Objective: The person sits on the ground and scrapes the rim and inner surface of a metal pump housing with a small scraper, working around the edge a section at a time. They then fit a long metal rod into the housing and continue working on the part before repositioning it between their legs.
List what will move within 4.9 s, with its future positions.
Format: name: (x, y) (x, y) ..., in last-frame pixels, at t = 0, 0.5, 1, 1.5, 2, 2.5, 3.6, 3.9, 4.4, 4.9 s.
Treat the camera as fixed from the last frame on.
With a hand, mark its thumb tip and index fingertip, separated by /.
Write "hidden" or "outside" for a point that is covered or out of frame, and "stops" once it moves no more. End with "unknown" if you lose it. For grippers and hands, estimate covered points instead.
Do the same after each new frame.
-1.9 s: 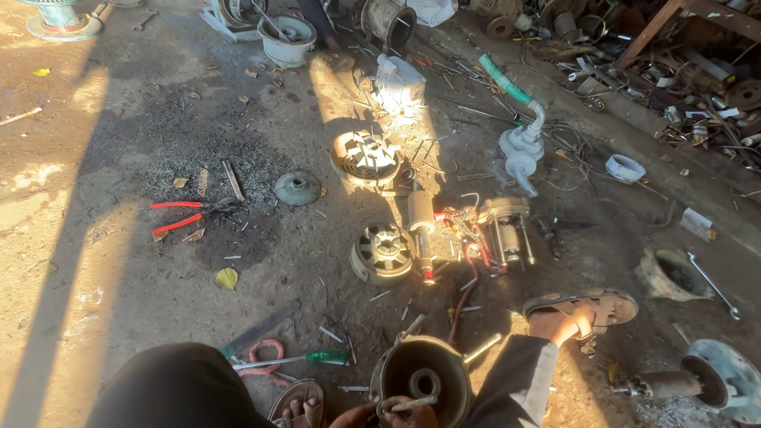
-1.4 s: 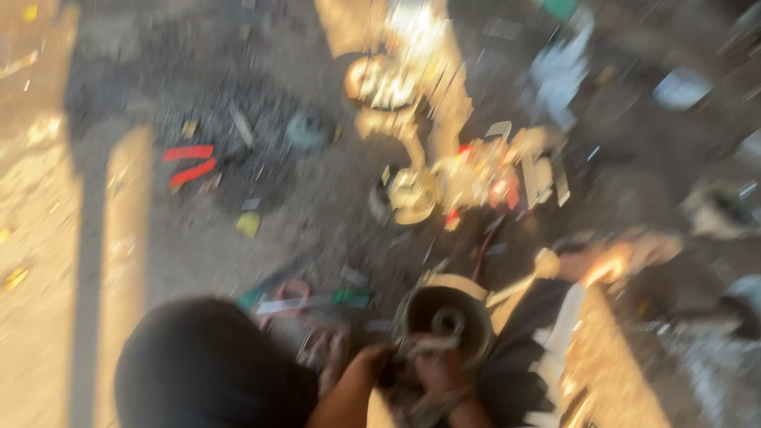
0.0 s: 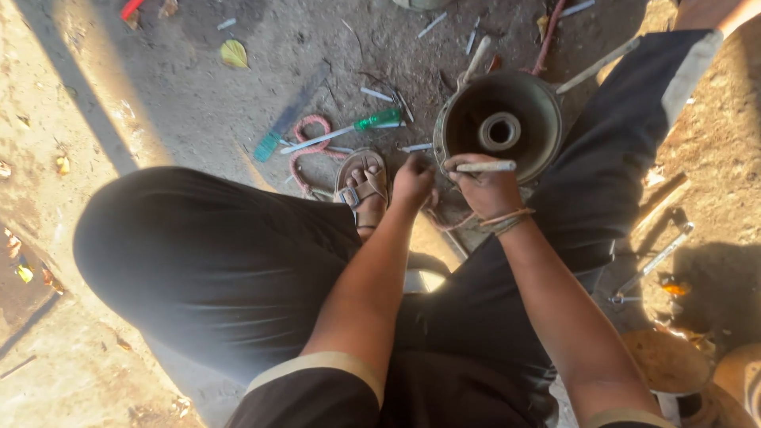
long metal rod: (485, 166) (489, 160) (489, 165) (484, 153) (467, 158) (472, 140) (466, 150) (478, 135) (481, 152) (471, 150)
left hand: (442, 173)/(432, 158) (448, 199)/(433, 160) (458, 206)/(441, 155) (444, 187)/(433, 168) (459, 178)/(450, 174) (458, 162)/(454, 155) (451, 158)/(451, 157) (451, 157)/(448, 159) (446, 155)/(446, 154) (539, 198)/(534, 192)
right hand: (453, 174)/(449, 163) (454, 173)/(449, 163) (456, 172)/(452, 162) (452, 167)/(456, 160) (449, 162)/(452, 155) (450, 157)/(455, 152) (449, 157)/(445, 152) (451, 149)/(453, 146) (442, 146)/(465, 151) (584, 150)/(580, 163)

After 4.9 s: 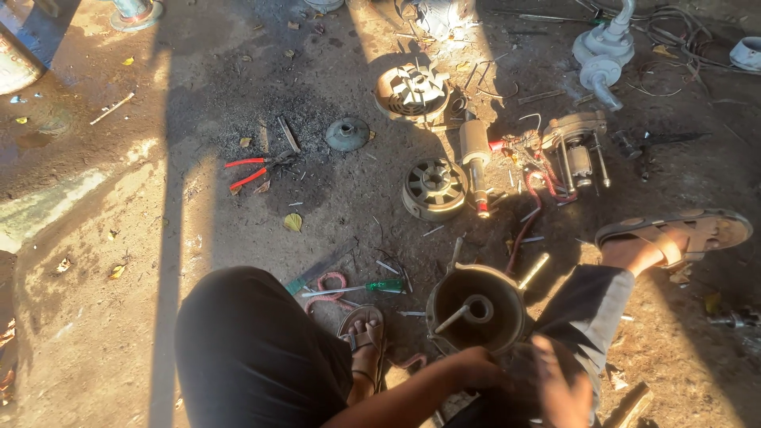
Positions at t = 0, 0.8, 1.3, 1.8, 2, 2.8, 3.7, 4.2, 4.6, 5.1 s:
left hand: (512, 382)/(510, 379) (538, 370)/(548, 364) (536, 374)/(534, 366) (573, 366)/(577, 355) (559, 343)/(546, 356) (533, 337)/(532, 346) outside/(726, 412) unknown
right hand: (543, 342)/(546, 357) (555, 328)/(549, 313) (570, 321)/(562, 312) (574, 314)/(551, 301) (567, 314)/(546, 301) (555, 319)/(535, 297) outside/(694, 409) outside/(722, 412) (561, 425)/(563, 417) (523, 417)/outside

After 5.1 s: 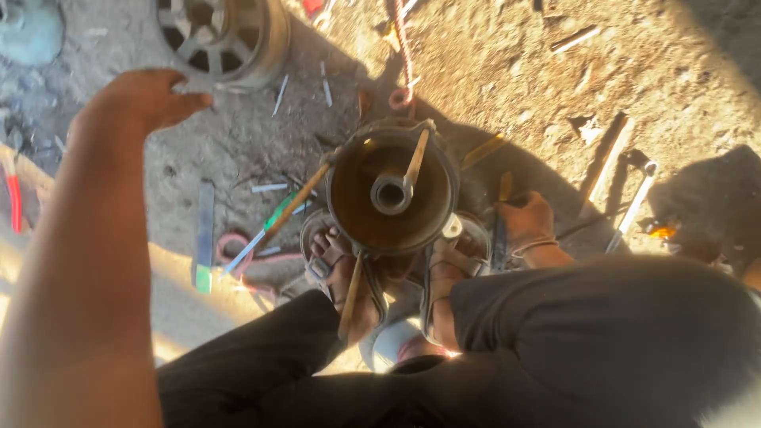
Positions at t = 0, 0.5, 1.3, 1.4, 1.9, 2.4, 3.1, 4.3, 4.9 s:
round metal pump housing: (391, 190) (394, 183) (403, 179) (400, 167) (400, 140) (400, 139) (399, 144) (414, 146) (415, 151)
long metal rod: (351, 297) (356, 262) (396, 281) (417, 264) (418, 235) (419, 227) (526, 157) (554, 198) (567, 196)
small yellow and black scraper blade: (503, 208) (512, 171) (462, 156) (437, 137) (525, 56) (454, 174) hidden (399, 175) (335, 135)
left hand: (212, 106)/(184, 76) (295, 166)/(285, 146) (369, 141)/(389, 111) (359, 141)/(368, 111) (357, 183)/(337, 168) (337, 130)/(328, 113) (385, 197)/(360, 186) (321, 115)/(342, 110) (339, 130)/(352, 121)
right hand: (496, 202)/(516, 199) (498, 168)/(513, 151) (454, 170)/(459, 156) (443, 138)/(444, 124) (511, 57)/(522, 61) (445, 171)/(451, 155) (527, 116)/(528, 120) (451, 162)/(423, 127) (389, 122)/(369, 95)

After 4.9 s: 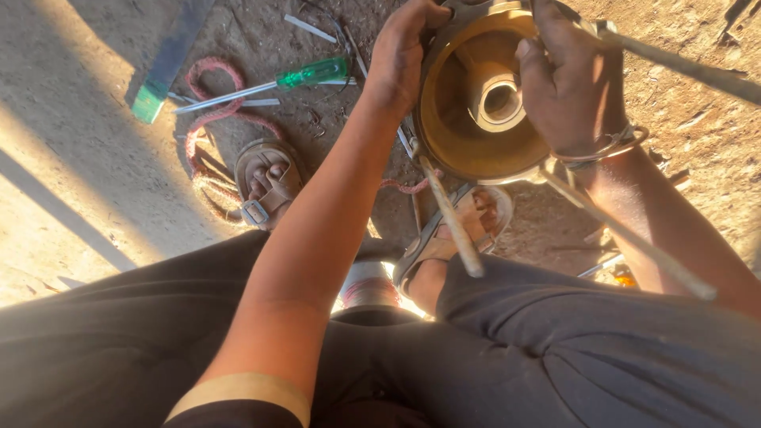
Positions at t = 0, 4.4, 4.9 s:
small yellow and black scraper blade: (530, 30) (451, 52) (453, 41)
right hand: (527, 49)/outside (447, 69)/(447, 39) (455, 56)/(453, 19)

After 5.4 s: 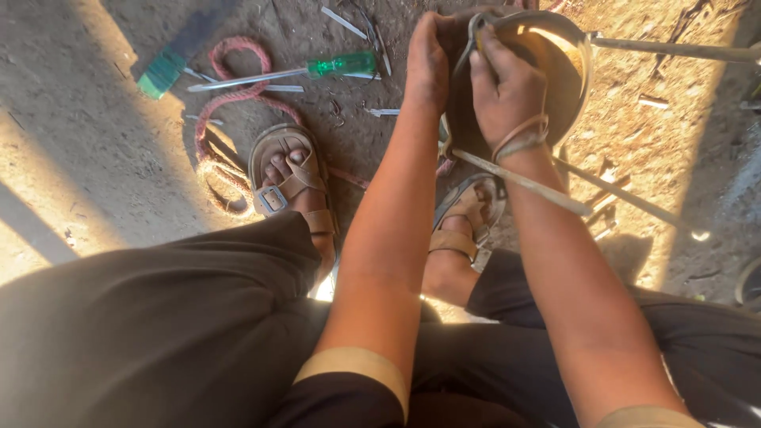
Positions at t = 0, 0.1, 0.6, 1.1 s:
left hand: (441, 5)/(472, 8) (440, 4)/(473, 6) outside/(475, 0) outside
right hand: (474, 54)/(481, 24) (480, 56)/(489, 23) (481, 58)/(488, 34) (487, 22)/(488, 12)

